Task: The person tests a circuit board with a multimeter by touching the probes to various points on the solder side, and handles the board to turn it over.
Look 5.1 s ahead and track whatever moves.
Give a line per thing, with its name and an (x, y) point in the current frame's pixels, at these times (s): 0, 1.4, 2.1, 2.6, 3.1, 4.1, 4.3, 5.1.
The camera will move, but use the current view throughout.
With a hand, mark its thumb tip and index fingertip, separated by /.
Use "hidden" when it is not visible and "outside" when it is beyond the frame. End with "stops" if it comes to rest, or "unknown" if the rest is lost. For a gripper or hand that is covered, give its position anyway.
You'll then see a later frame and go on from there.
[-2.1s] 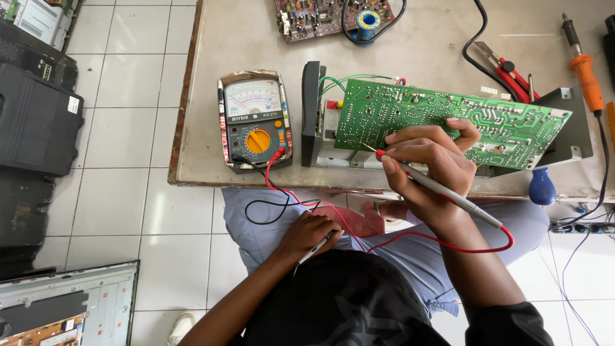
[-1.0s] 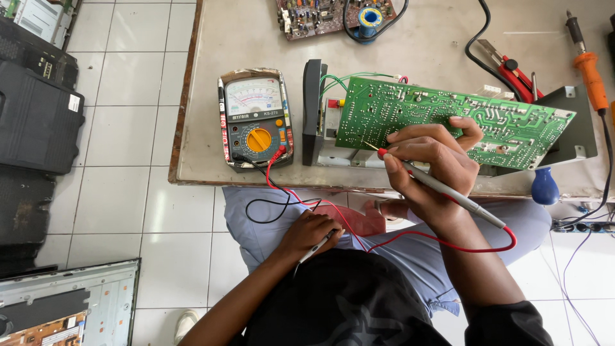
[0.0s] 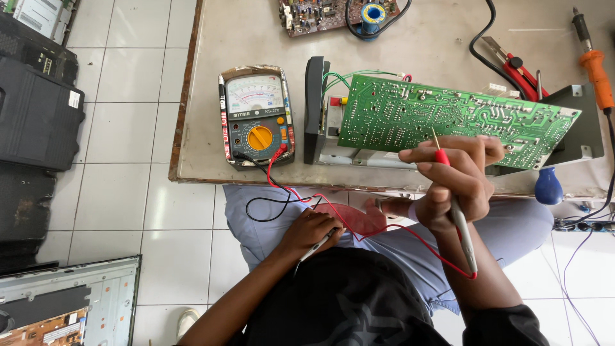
grey multimeter probe with red tip and red lead: (457, 211) (480, 231) (477, 172) (473, 171) (471, 171) (528, 224) (566, 216) (543, 211)
right hand: (431, 200)/(414, 174) (499, 243)/(445, 219) (437, 131)/(434, 144) (432, 135)/(430, 147) (430, 141)/(428, 150) (507, 203)/(522, 188) (556, 206)/(540, 179) (517, 182)/(502, 165)

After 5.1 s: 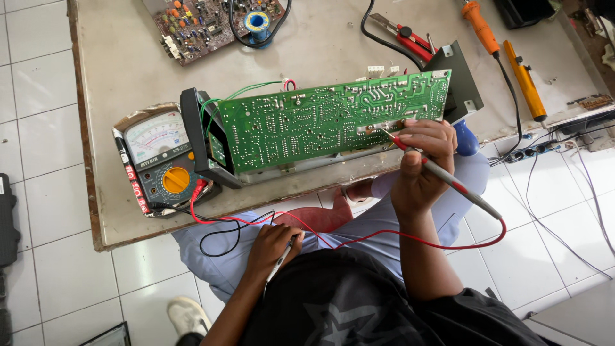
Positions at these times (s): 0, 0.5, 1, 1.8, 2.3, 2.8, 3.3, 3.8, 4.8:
grey multimeter probe with red tip and red lead: (446, 177) (442, 173) (442, 173) (442, 171) (440, 172) (444, 171) (446, 173) (447, 177) (416, 195)
grey multimeter probe with black lead: (281, 259) (283, 277) (238, 247) (242, 249) (240, 250) (239, 247) (241, 248) (268, 280) (334, 221)
left hand: (303, 237)/(303, 232) (306, 244)/(301, 231) (253, 201)/(242, 189) (244, 187)/(243, 194) (242, 187)/(242, 196) (237, 191)/(238, 192) (246, 192)/(244, 188) (277, 221)/(273, 217) (364, 167)/(364, 162)
right hand: (413, 157)/(403, 141) (409, 155)/(402, 141) (413, 150)/(409, 140) (413, 148)/(411, 138) (413, 146)/(409, 141) (416, 148)/(409, 140) (414, 150)/(405, 140) (416, 151)/(407, 141) (397, 166)/(394, 151)

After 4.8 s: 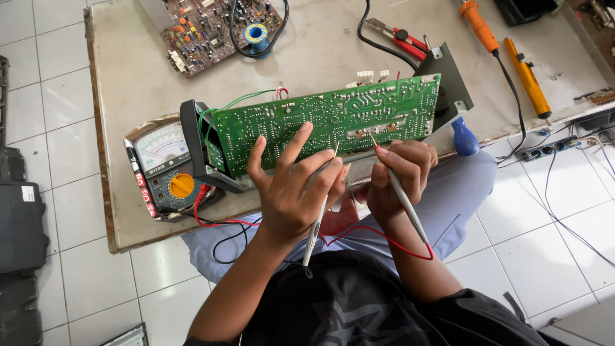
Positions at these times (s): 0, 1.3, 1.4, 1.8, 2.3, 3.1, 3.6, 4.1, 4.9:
grey multimeter probe with red tip and red lead: (400, 193) (462, 177) (463, 176) (454, 176) (449, 175) (450, 176) (447, 179) (440, 180) (444, 175)
grey multimeter probe with black lead: (317, 219) (359, 212) (359, 212) (362, 210) (363, 210) (350, 213) (350, 215) (343, 222) (355, 218)
left hand: (344, 167)/(344, 162) (382, 163)/(379, 158) (384, 162)/(380, 157) (384, 157)/(379, 153) (385, 160)/(379, 154) (374, 164)/(367, 157) (367, 157)/(360, 159) (358, 164)/(352, 169) (379, 160)/(368, 164)
right hand: (379, 165)/(379, 151) (451, 151)/(442, 138) (450, 149)/(441, 136) (434, 140)/(430, 136) (426, 143)/(423, 134) (427, 143)/(422, 135) (430, 149)/(423, 142) (425, 150)/(418, 144) (429, 147)/(422, 140)

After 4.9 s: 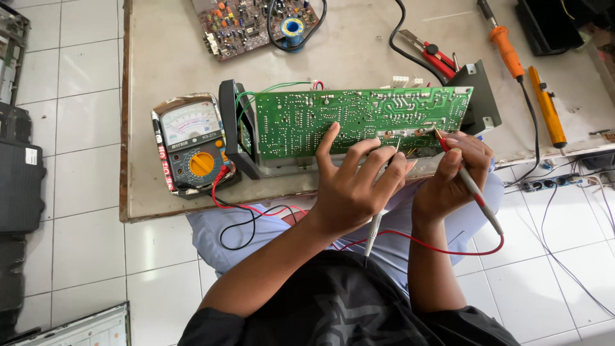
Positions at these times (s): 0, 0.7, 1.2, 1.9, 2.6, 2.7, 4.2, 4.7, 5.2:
left hand: (411, 157)/(399, 160) (411, 151)/(402, 156) (408, 151)/(401, 155) (404, 155)/(400, 152) (396, 159)/(391, 157) (395, 158)/(390, 157) (394, 159)/(388, 156) (387, 158)/(383, 155) (399, 162)/(397, 156)

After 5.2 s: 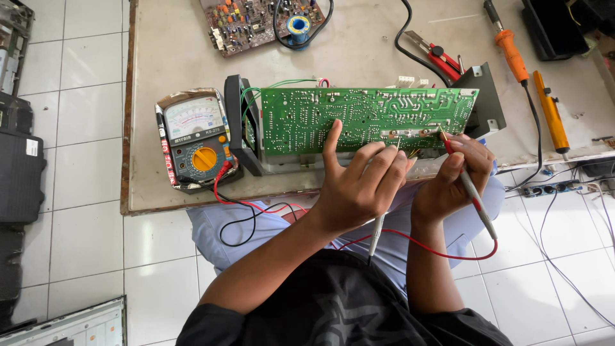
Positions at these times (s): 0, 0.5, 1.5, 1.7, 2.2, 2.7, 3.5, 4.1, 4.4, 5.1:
grey multimeter probe with red tip and red lead: (469, 185) (470, 186) (469, 186) (469, 187) (435, 241) (351, 240) (335, 237) stops
grey multimeter probe with black lead: (381, 213) (386, 209) (383, 210) (381, 210) (307, 267) (253, 289) (255, 286) (255, 285) (255, 286) (252, 291)
left hand: (403, 162)/(401, 155) (409, 154)/(404, 149) (401, 155)/(397, 150) (400, 156)/(396, 152) (337, 244)/(336, 235) (268, 265)/(272, 261) stops
right hand: (458, 155)/(453, 147) (457, 153)/(454, 147) (456, 154)/(452, 148) (456, 154)/(452, 148) (437, 241)/(430, 215) (329, 226)/(330, 228) (321, 230)/(330, 231) (323, 231)/(329, 233) (321, 231)/(329, 232) (322, 231)/(324, 230)

